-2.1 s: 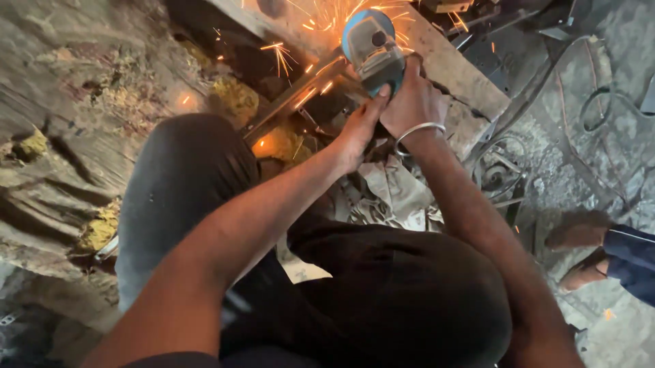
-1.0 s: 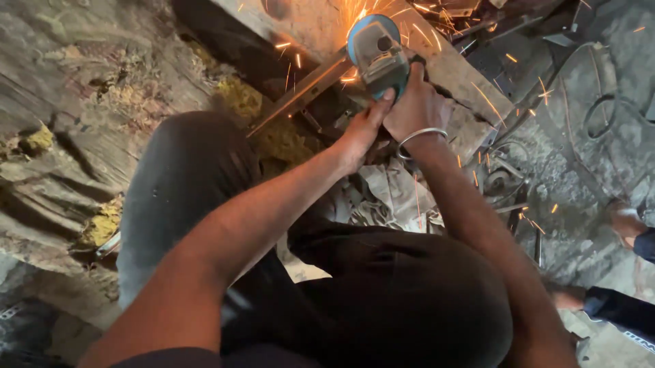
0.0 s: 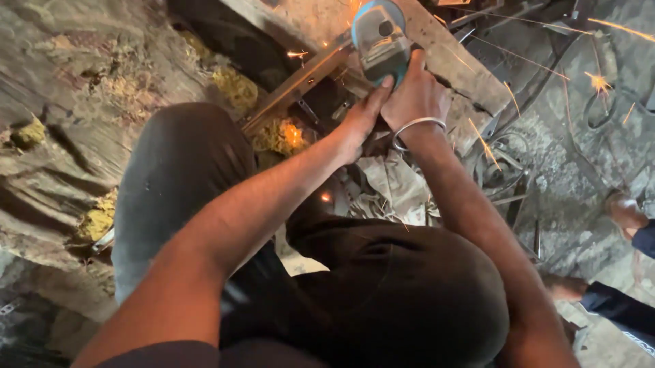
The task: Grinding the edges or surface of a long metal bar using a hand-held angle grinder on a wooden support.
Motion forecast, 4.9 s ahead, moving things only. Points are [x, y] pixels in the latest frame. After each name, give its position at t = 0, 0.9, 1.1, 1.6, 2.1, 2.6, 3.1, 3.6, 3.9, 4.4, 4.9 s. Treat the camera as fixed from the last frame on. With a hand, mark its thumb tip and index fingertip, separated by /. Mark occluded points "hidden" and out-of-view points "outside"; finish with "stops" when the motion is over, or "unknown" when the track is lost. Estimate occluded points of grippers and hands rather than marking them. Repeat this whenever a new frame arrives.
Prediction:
teal angle grinder with blue disc: [386, 55] [377, 62] [378, 59] [378, 56] [398, 60] [375, 62] [375, 61] [375, 57] stops
left hand: [386, 82]/[401, 99] [385, 87]/[397, 102] [387, 85]/[391, 102] [385, 83]/[396, 93] [397, 91]/[402, 101] [377, 91]/[397, 98] [380, 89]/[401, 96] stops
right hand: [389, 85]/[416, 61] [388, 86]/[415, 52] [387, 85]/[410, 55] [388, 80]/[408, 46] [383, 88]/[421, 69] [384, 90]/[411, 57] [384, 89]/[406, 54] [383, 85]/[407, 58] [386, 84]/[409, 54] [386, 85]/[409, 55] [386, 87]/[412, 58]

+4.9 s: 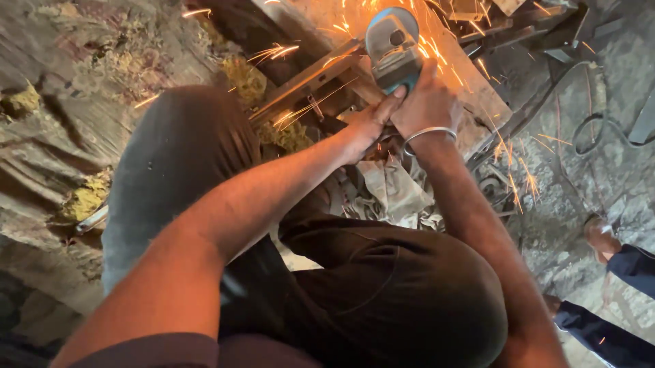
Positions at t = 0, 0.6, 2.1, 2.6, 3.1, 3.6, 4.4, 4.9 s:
left hand: [398, 91]/[415, 108] [402, 86]/[402, 95] [406, 88]/[412, 114] [401, 89]/[411, 108] [406, 89]/[417, 114] [399, 93]/[408, 105] [398, 89]/[414, 101] [401, 88]/[409, 100]
right hand: [401, 94]/[429, 69] [388, 88]/[428, 60] [401, 90]/[428, 69] [404, 93]/[430, 68] [403, 96]/[431, 77] [401, 92]/[426, 70] stops

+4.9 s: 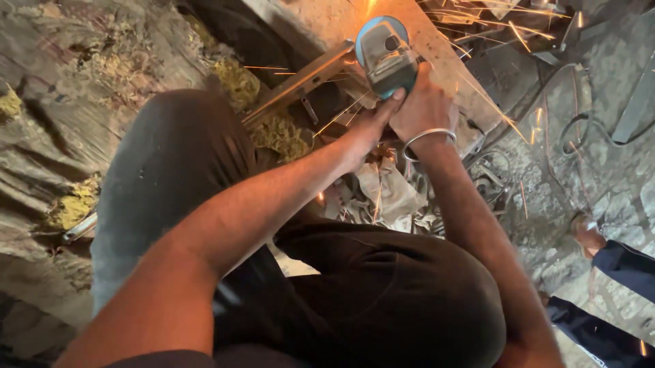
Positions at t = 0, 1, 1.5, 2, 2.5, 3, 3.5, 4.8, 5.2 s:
teal angle grinder with blue disc: [390, 68] [387, 55] [403, 66] [389, 53] [380, 48] [394, 54] [393, 50] [395, 64] [397, 65]
left hand: [398, 93]/[405, 104] [401, 81]/[412, 94] [410, 92]/[418, 114] [399, 81]/[414, 99] [396, 72]/[410, 87] [407, 77]/[402, 103] [404, 74]/[405, 101] [403, 90]/[399, 113] [406, 91]/[395, 124]
right hand: [400, 95]/[424, 69] [404, 82]/[421, 57] [390, 98]/[431, 76] [393, 84]/[416, 48] [400, 77]/[415, 37] [389, 81]/[416, 58] [399, 78]/[414, 52] [399, 88]/[420, 68] [400, 88]/[416, 70]

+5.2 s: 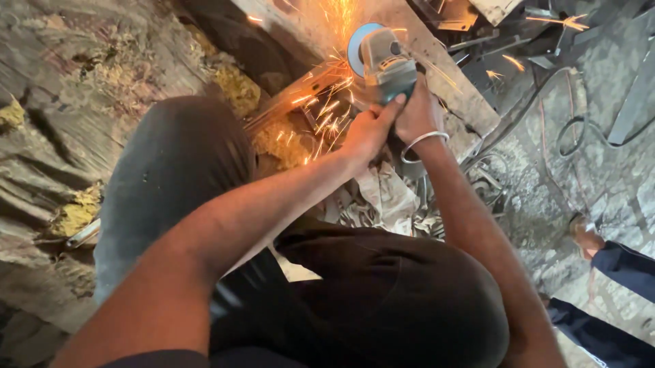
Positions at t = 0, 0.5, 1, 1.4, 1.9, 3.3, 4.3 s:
teal angle grinder with blue disc: [392, 73] [394, 73] [399, 75] [379, 52] [404, 81] [387, 81] [379, 72]
left hand: [401, 98]/[391, 130] [400, 99]/[398, 123] [403, 98]/[402, 120] [389, 75]/[393, 97] [405, 104]/[406, 124] [397, 98]/[404, 108] [390, 89]/[410, 112]
right hand: [395, 95]/[411, 78] [387, 98]/[413, 79] [384, 101]/[428, 80] [390, 78]/[412, 45] [391, 108]/[424, 93] [394, 99]/[406, 84] [395, 93]/[409, 74]

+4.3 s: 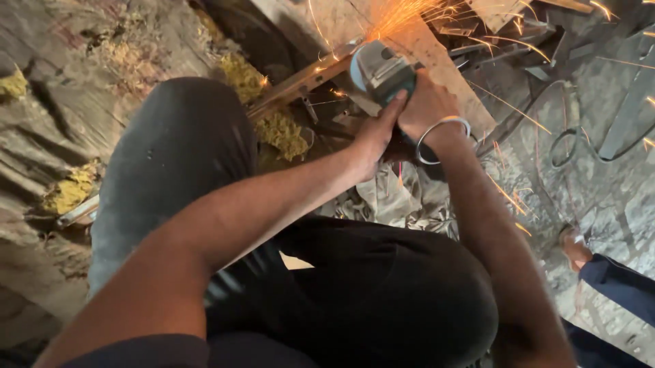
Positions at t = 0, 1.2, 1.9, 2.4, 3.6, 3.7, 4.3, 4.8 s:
teal angle grinder with blue disc: [390, 78] [391, 57] [397, 74] [396, 61] [390, 60] [388, 58] [396, 57] [400, 67]
left hand: [400, 96]/[417, 119] [401, 84]/[402, 101] [407, 99]/[408, 108] [401, 86]/[412, 111] [401, 85]/[410, 102] [399, 83]/[408, 99] [396, 88]/[404, 101] [407, 90]/[415, 110]
right hand: [403, 100]/[418, 83] [405, 82]/[423, 54] [408, 97]/[428, 72] [405, 90]/[431, 66] [399, 85]/[422, 54] [398, 89]/[418, 55] [396, 92]/[428, 66] [409, 96]/[431, 66]

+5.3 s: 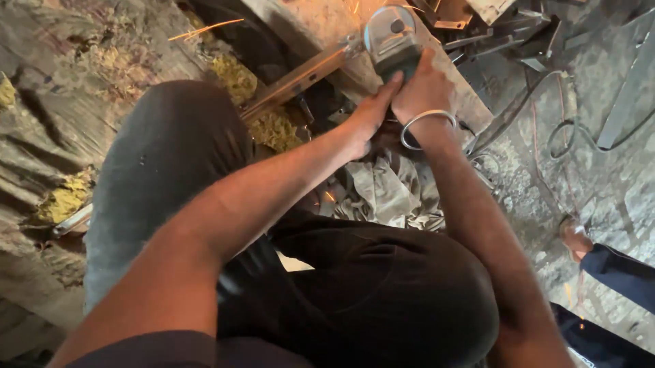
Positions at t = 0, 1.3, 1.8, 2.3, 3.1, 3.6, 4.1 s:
teal angle grinder with blue disc: [395, 53] [385, 59] [387, 57] [392, 59] [357, 39] [385, 76] [397, 77]
left hand: [397, 77]/[411, 102] [396, 77]/[408, 100] [399, 80]/[401, 98] [398, 78]/[409, 102] [372, 56]/[388, 75] [398, 101]/[403, 116] [253, 62]/[235, 45]
right hand: [402, 81]/[427, 55] [403, 80]/[416, 64] [403, 83]/[416, 67] [401, 88]/[415, 75] [366, 62]/[389, 27] [378, 106]/[405, 74] [383, 97]/[411, 73]

